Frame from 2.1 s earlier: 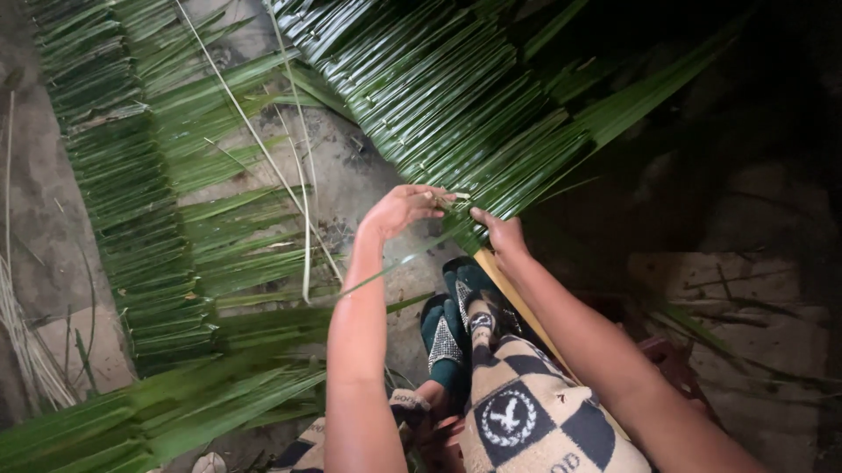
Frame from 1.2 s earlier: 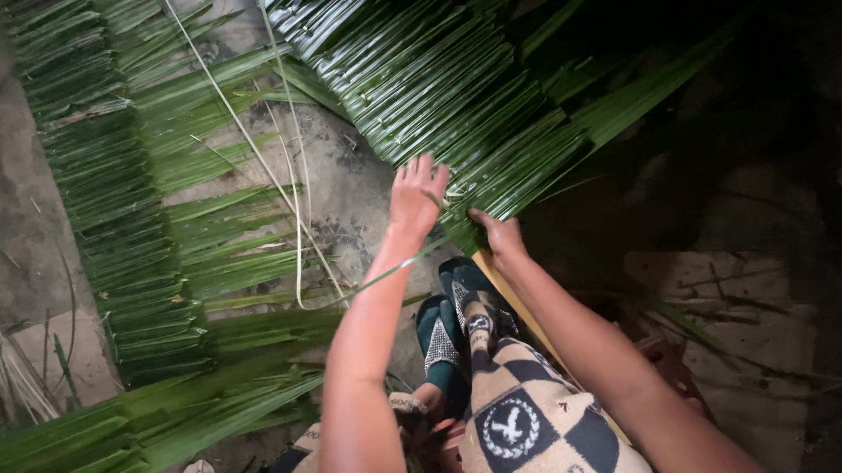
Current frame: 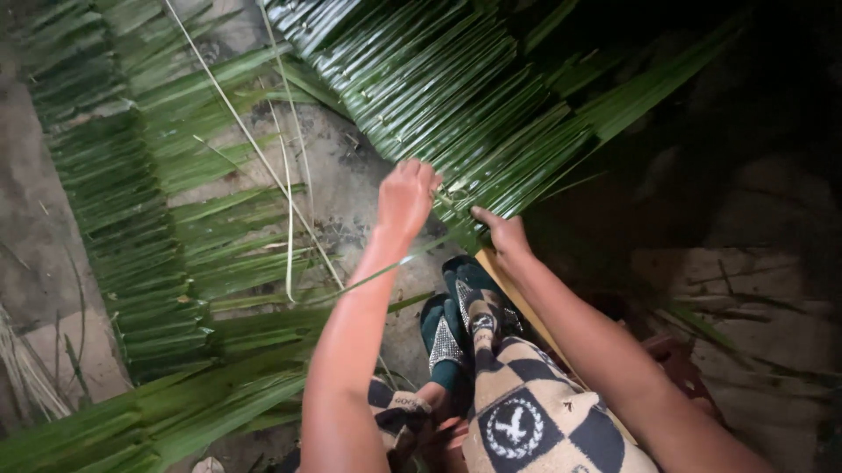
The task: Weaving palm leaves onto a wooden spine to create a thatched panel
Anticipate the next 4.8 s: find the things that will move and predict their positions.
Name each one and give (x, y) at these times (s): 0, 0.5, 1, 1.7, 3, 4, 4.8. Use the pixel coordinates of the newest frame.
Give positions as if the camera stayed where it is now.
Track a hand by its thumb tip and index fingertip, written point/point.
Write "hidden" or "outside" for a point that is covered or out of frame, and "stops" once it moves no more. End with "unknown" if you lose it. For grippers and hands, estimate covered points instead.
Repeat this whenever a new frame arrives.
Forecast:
long thin binding strip: (355, 284) (336, 281) (345, 285) (341, 245) (348, 267) (345, 254) (360, 258)
left hand: (437, 179)/(427, 179) (460, 205)/(457, 210) (437, 160)/(446, 181) (470, 165)/(466, 171) (453, 192)/(456, 189) (430, 180)/(432, 185) (418, 221)/(421, 206)

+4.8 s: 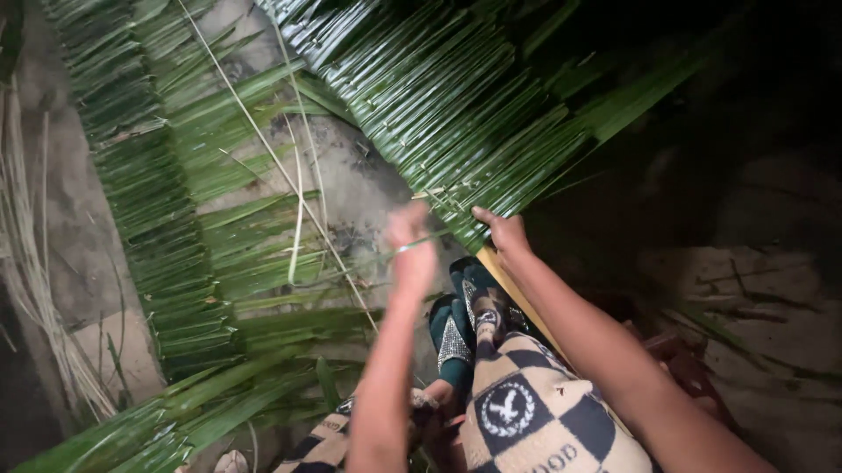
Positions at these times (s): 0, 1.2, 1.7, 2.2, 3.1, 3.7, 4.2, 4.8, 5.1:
thatched palm panel on wooden spine: (457, 105) (447, 103) stops
long thin binding strip: (368, 256) (389, 272) (385, 293) (419, 281) (388, 260) (401, 298) (390, 373) (276, 283) (293, 307)
left hand: (423, 220)/(425, 206) (474, 268)/(474, 255) (452, 212)/(450, 213) (460, 250)/(449, 227) (479, 271)/(483, 289) (483, 308)/(494, 314) (476, 253)/(471, 230) (454, 240)/(471, 258) (454, 245)/(472, 250)

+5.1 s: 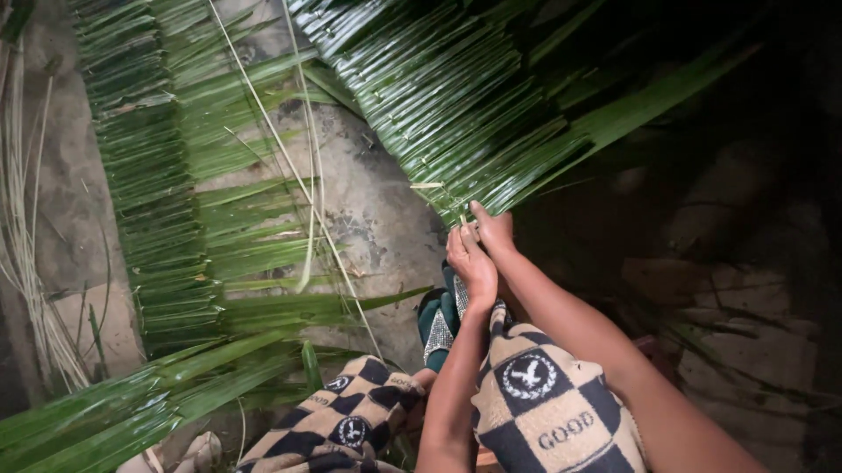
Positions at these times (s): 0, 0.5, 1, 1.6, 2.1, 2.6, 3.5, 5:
thatched palm panel on wooden spine: (460, 102) (462, 106) (465, 104) (460, 78) (460, 96) (457, 93) (460, 95) (497, 99)
long thin binding strip: (305, 276) (300, 263) (298, 261) (400, 241) (421, 268) (403, 191) (429, 218) hidden
left hand: (464, 229)/(480, 236) (468, 230)/(482, 236) (473, 234)/(480, 238) (452, 204)/(446, 205) (467, 209)/(461, 193) (448, 205)/(467, 211) (469, 220)/(464, 220) unknown
right hand: (475, 210)/(479, 215) (475, 210)/(479, 216) (478, 209)/(481, 219) (463, 192)/(463, 218) (467, 202)/(468, 216) (463, 202)/(465, 218) (466, 198)/(469, 219) (493, 196)/(491, 212)

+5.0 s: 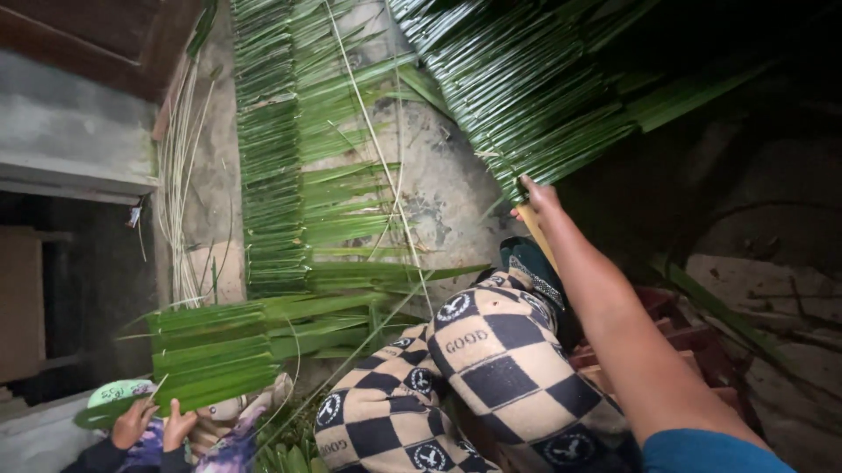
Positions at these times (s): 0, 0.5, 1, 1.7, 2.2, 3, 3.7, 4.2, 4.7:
thatched palm panel on wooden spine: (533, 89) (526, 91) (514, 92) (519, 97) (519, 98) (517, 97) (527, 88) (496, 95) (496, 95)
long thin binding strip: hidden hidden (477, 300) (760, 126) (587, 256) (587, 256) (587, 256) (587, 256) hidden
right hand: (525, 178)/(525, 195) (522, 178)/(522, 196) (509, 174)/(509, 196) (507, 176)/(508, 193) (507, 172)/(506, 193) (506, 171)/(506, 187) (504, 167)/(504, 185) (528, 246)/(536, 253) outside

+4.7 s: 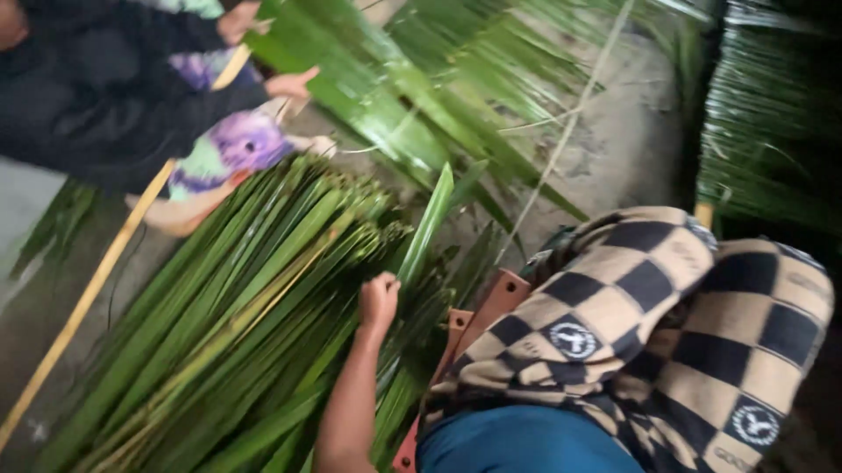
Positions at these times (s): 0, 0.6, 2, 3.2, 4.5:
stacked long green palm leaves: hidden hidden (456, 325) (455, 284) (822, 168)
single green palm leaf: (408, 269) (265, 306) (266, 301) hidden hidden
left hand: (396, 287)/(392, 280) (313, 269)/(305, 255) (337, 330)/(330, 327) (462, 242)/(466, 239) (670, 187)/(674, 175)
right hand: (670, 451)/(674, 451) (753, 246)/(753, 223) (479, 298)/(479, 285) (497, 219)/(497, 219) outside

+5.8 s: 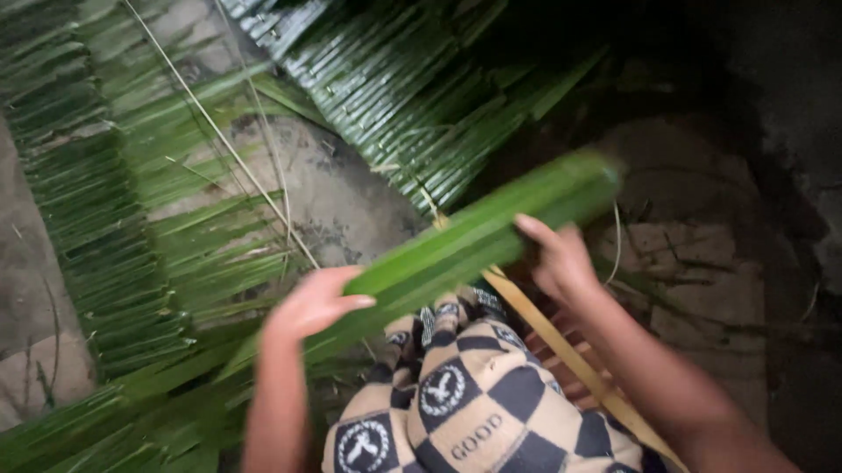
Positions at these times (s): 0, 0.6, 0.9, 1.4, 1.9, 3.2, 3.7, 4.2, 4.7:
thatched palm panel on wooden spine: (414, 99) (414, 99) (414, 99) (414, 99) (414, 99) (410, 95) (409, 107) (399, 117) (408, 118)
stacked long green palm leaves: (408, 279) (322, 367) (409, 294) (440, 260) (428, 264) (438, 257) (429, 257) (416, 268) (413, 273)
left hand: (374, 309)/(365, 286) (281, 399)/(288, 384) (397, 307)/(393, 298) (429, 270)/(425, 266) (426, 266)/(419, 263) (433, 265)/(428, 263) (428, 262)/(419, 251) (436, 251)/(406, 260) (444, 234)/(419, 248)
right hand: (525, 232)/(524, 236) (412, 300)/(408, 300) (500, 223)/(507, 218) (516, 181)/(525, 178) (463, 228)/(469, 231) (465, 227)/(475, 219) (464, 228)/(477, 219) (456, 230)/(469, 224) (457, 228)/(469, 220)

